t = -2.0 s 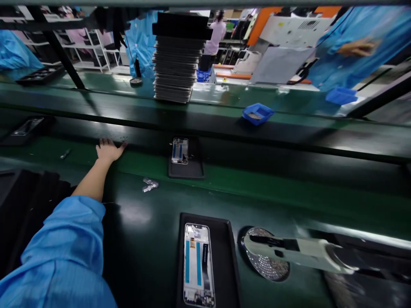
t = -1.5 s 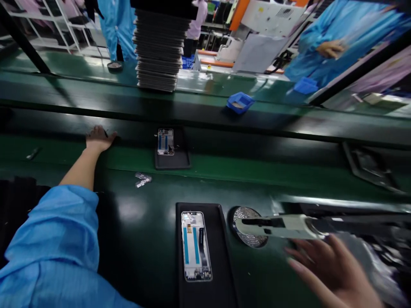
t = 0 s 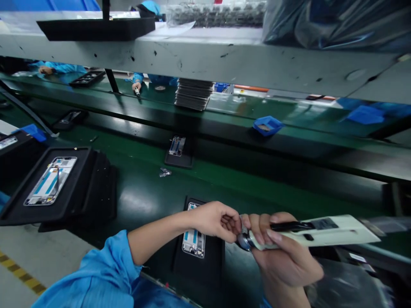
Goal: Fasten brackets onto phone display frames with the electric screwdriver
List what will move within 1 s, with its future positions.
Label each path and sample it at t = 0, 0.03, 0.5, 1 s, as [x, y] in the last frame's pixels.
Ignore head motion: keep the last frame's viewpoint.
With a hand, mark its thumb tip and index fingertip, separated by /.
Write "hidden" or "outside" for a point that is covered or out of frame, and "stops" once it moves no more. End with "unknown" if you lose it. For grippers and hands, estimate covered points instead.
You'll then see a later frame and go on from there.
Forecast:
pale green electric screwdriver: [311, 233] [313, 233] [327, 247] [319, 234]
left hand: [243, 252]/[240, 235] [244, 253]/[240, 236] [231, 227]/[233, 224] [181, 171]/[180, 170]
right hand: [272, 228]/[273, 222] [273, 230]/[273, 223] [289, 237]/[292, 231] [284, 226]/[294, 225]

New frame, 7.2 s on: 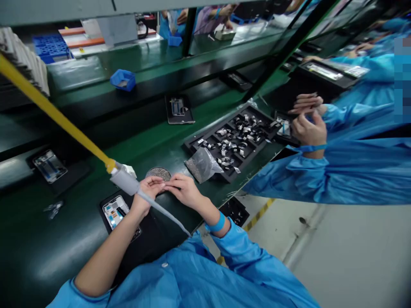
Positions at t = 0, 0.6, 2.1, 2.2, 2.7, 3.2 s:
left hand: [162, 177]/[162, 179] [164, 172]/[164, 178] [163, 169]/[162, 176] [165, 168]/[162, 176] [164, 172]/[162, 174] [161, 171]/[161, 171]
right hand: [164, 187]/[162, 185] [163, 176]/[162, 177] [164, 173]/[162, 174] [164, 172]/[160, 171] [159, 173]/[158, 172] [159, 172]/[160, 172]

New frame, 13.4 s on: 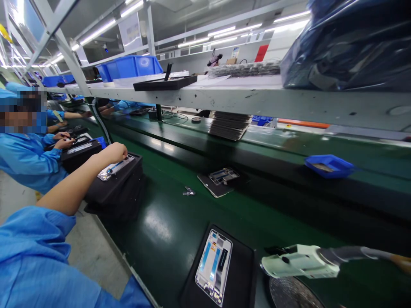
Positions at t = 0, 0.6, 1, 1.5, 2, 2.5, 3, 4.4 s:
left hand: [130, 159]/[126, 156] [131, 152]/[124, 153] [137, 157]/[129, 163] [277, 299]/[264, 291] outside outside/[292, 298] outside outside/[309, 301]

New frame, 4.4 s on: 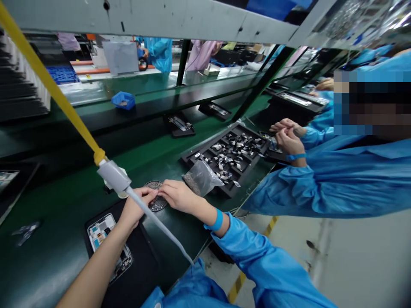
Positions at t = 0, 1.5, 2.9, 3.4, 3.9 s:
left hand: [161, 188]/[156, 197] [160, 184]/[159, 189] [160, 182]/[160, 188] [161, 183]/[161, 188] [165, 189]/[160, 193]
right hand: [158, 194]/[157, 196] [158, 187]/[158, 190] [164, 182]/[165, 185] [159, 192]/[156, 189] [165, 185]/[164, 188]

